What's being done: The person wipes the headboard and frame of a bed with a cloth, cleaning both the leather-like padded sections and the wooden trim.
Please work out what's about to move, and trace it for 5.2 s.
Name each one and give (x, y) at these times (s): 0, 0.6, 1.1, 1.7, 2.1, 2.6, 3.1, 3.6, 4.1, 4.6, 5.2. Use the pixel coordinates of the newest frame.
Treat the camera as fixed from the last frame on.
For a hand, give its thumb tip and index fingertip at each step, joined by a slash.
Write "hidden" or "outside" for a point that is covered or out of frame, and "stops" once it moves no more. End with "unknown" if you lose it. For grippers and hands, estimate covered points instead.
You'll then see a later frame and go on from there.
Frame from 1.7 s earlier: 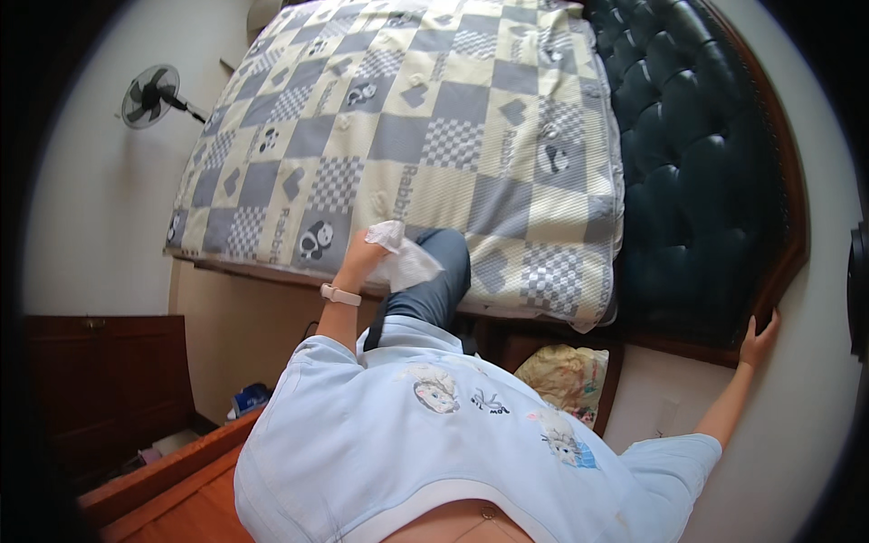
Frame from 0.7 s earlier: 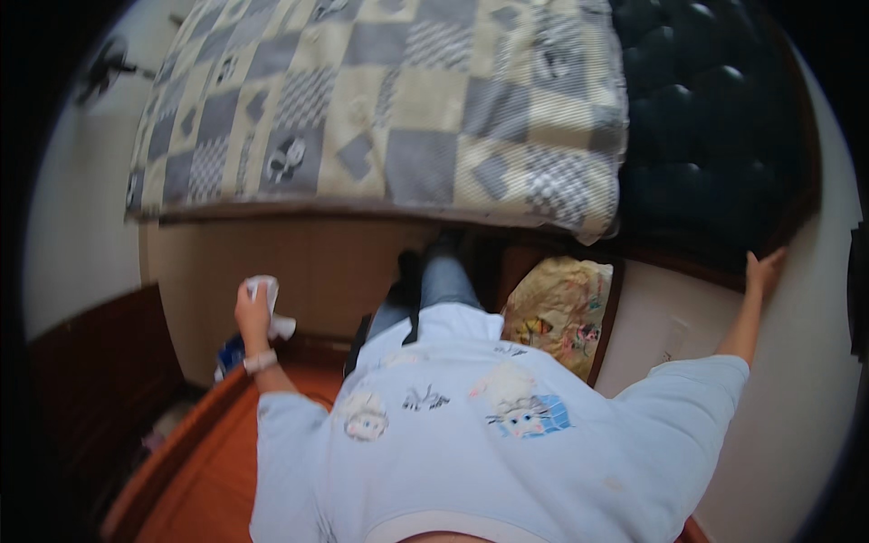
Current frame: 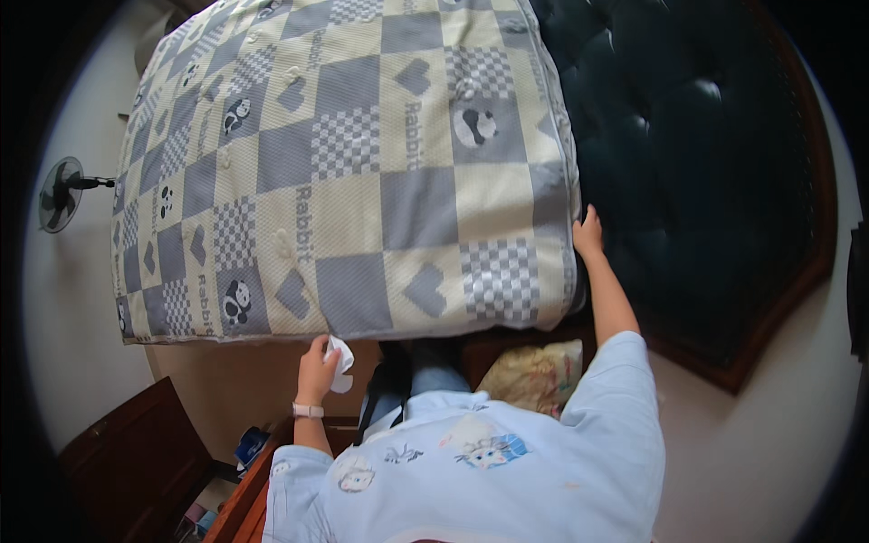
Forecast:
white cleaning cloth: (339, 364) (392, 350) (346, 408) (405, 482) (368, 484) (370, 507) (389, 524) (408, 466) (453, 425) (460, 402) (466, 433)
left hand: (339, 353)/(327, 339) (381, 337)/(390, 336) (326, 404)/(336, 400) (389, 493)/(391, 483) (350, 493)/(352, 486) (355, 513)/(356, 507) (383, 535)/(381, 527) (414, 483)/(416, 471) (470, 443)/(467, 437) (489, 420)/(482, 411) (475, 446)/(475, 443)
right hand: (580, 227)/(589, 213) (573, 243)/(577, 255) (576, 250)/(585, 248) (422, 234)/(415, 215) (384, 310)/(390, 278) (367, 305)/(379, 290) (348, 308)/(355, 294) (260, 333)/(261, 324) (257, 411)/(256, 405) (293, 439)/(291, 434) (294, 413)/(294, 409)

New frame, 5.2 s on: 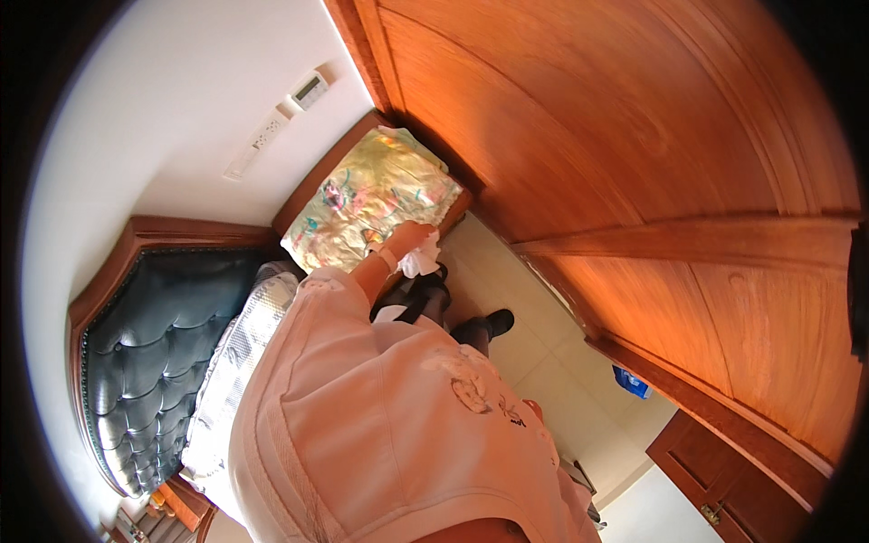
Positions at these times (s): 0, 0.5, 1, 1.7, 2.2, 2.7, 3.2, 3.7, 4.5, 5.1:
white cleaning cloth: (421, 255) (501, 276) (618, 391) (652, 468) (678, 521) outside outside outside outside outside
left hand: (428, 236)/(430, 233) (505, 273)/(511, 264) (626, 385)/(628, 382) (667, 462)/(661, 468) (692, 516)/(682, 524) outside outside outside outside outside
right hand: (526, 399)/(524, 399) (526, 396)/(524, 399) (418, 432)/(414, 431) (527, 498)/(522, 494) (542, 488)/(540, 483) outside outside outside outside outside

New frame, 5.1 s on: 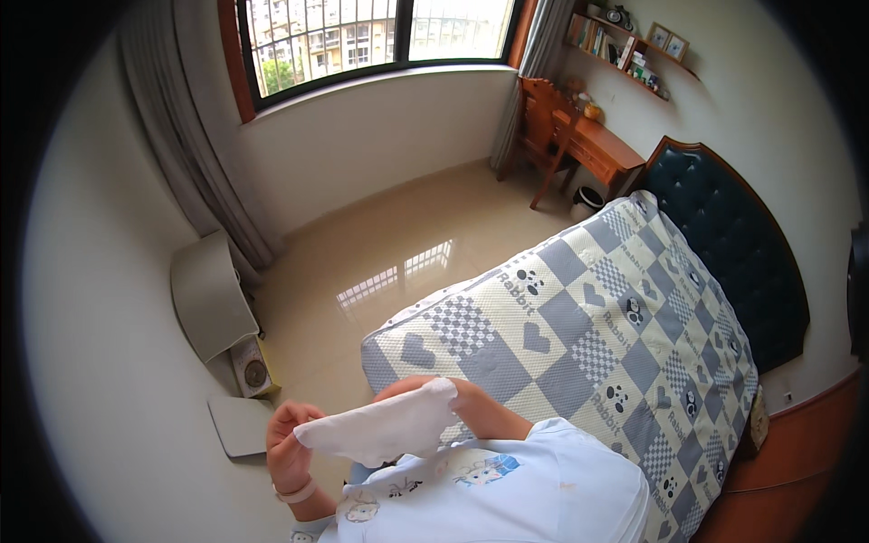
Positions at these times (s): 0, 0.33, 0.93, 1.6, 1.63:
white cleaning cloth: (383, 424) (319, 309) (336, 211) (438, 155) (444, 152)
left hand: (300, 431)/(304, 429) (271, 295)/(294, 294) (312, 185)/(317, 182) (434, 125)/(440, 126) (439, 122)/(446, 125)
right hand: (420, 403)/(374, 399) (352, 282)/(333, 289) (381, 215)/(364, 219) (475, 182)/(462, 179) (479, 179)/(466, 175)

